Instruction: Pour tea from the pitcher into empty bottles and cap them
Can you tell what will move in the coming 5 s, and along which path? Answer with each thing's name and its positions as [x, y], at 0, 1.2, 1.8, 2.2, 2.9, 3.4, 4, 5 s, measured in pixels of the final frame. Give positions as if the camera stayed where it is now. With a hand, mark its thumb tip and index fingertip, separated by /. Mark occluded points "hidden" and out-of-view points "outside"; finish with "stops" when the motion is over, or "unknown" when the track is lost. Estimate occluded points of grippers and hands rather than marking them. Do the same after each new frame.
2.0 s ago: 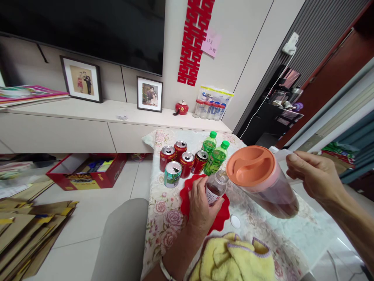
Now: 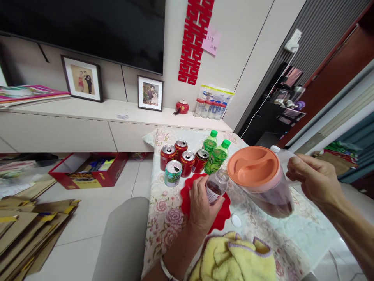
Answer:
clear pitcher with orange lid: [262, 180] [253, 176] [257, 172] stops
white bottle cap: [236, 221] [236, 221] [236, 221] [236, 221] [240, 217] [238, 184] [236, 180] [238, 179]
left hand: [216, 196]/[209, 176] [216, 194]/[207, 176] [217, 194]/[205, 175] [217, 194]/[205, 176] [219, 192]/[207, 176] [218, 194]/[205, 176] [216, 193]/[206, 177] [221, 203]/[212, 179]
right hand: [287, 158]/[293, 171] [284, 173]/[280, 187] [286, 191]/[281, 198] [244, 222]/[241, 212] [240, 226]/[234, 218] [238, 190]/[232, 181] [234, 185]/[230, 171] [232, 182]/[228, 167]

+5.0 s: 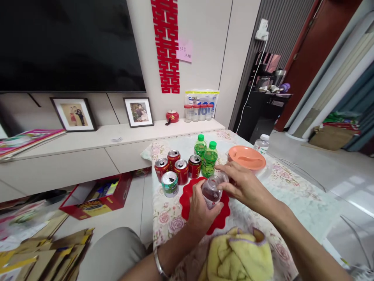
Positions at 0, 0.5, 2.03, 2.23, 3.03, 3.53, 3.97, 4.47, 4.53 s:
white bottle cap: [223, 178] [226, 177] [215, 180] stops
left hand: [217, 203]/[205, 182] [218, 201]/[211, 177] [223, 202]/[213, 178] unknown
right hand: [218, 182]/[213, 169] [224, 180]/[213, 174] [212, 186]/[211, 178] [217, 187]/[206, 171] [219, 185]/[203, 169] [215, 186]/[206, 167] [218, 182]/[205, 167] [214, 183]/[206, 172] [214, 184]/[206, 174]

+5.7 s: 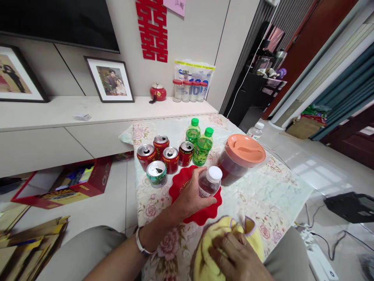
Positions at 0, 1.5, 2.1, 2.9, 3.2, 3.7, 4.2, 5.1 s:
clear plastic bottle with white and red label: [209, 183] [206, 180] [208, 172] [205, 174] [213, 182] [216, 190] [207, 178] [207, 180]
white bottle cap: [214, 173] [212, 171] [215, 165] [210, 158] [222, 172] [227, 176] [212, 158] [215, 170]
yellow cloth with purple trim: [227, 246] [215, 199] [216, 193] [213, 206] [223, 203] [226, 220] [210, 219] [216, 200]
left hand: [215, 199]/[207, 170] [216, 197]/[207, 170] [220, 201]/[214, 166] [218, 191]/[207, 164] [226, 208]/[217, 174] [226, 214]/[215, 171] [220, 198]/[208, 165] [219, 203]/[207, 172]
right hand: [220, 257]/[209, 250] [219, 192]/[218, 176] [226, 190]/[231, 165] [222, 190]/[220, 177] [234, 186]/[232, 170] [220, 179]/[218, 181] [218, 186]/[212, 184] [220, 189]/[222, 170]

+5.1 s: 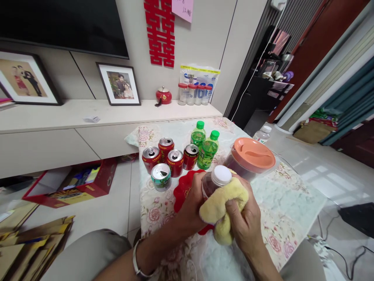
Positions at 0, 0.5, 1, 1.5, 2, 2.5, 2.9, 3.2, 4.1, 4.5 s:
clear plastic bottle with white and red label: [213, 185] [205, 179] [210, 180] [216, 188] [205, 180] [207, 180] [217, 189] [217, 186] [210, 180] [218, 189]
white bottle cap: [221, 175] [204, 157] [212, 160] [224, 175] [206, 157] [210, 159] [227, 174] [227, 170] [213, 157] [228, 172]
yellow cloth with purple trim: [223, 208] [218, 217] [222, 211] [229, 199] [220, 213] [217, 215] [233, 202] [232, 205] [220, 216] [234, 205]
left hand: [226, 210]/[213, 176] [216, 195]/[201, 169] [222, 203]/[212, 174] [227, 219]/[219, 172] [215, 203]/[207, 168] [218, 202]/[211, 170] [229, 223]/[222, 171] [234, 221]/[221, 171] [223, 207]/[212, 175] [232, 221]/[220, 180]
right hand: [227, 196]/[229, 175] [222, 194]/[215, 189] [228, 190]/[224, 177] [234, 189]/[235, 168] [225, 188]/[215, 190] [223, 193]/[220, 179] [240, 191]/[240, 167] [242, 186]/[235, 170] [227, 198]/[224, 179] [239, 189]/[238, 168]

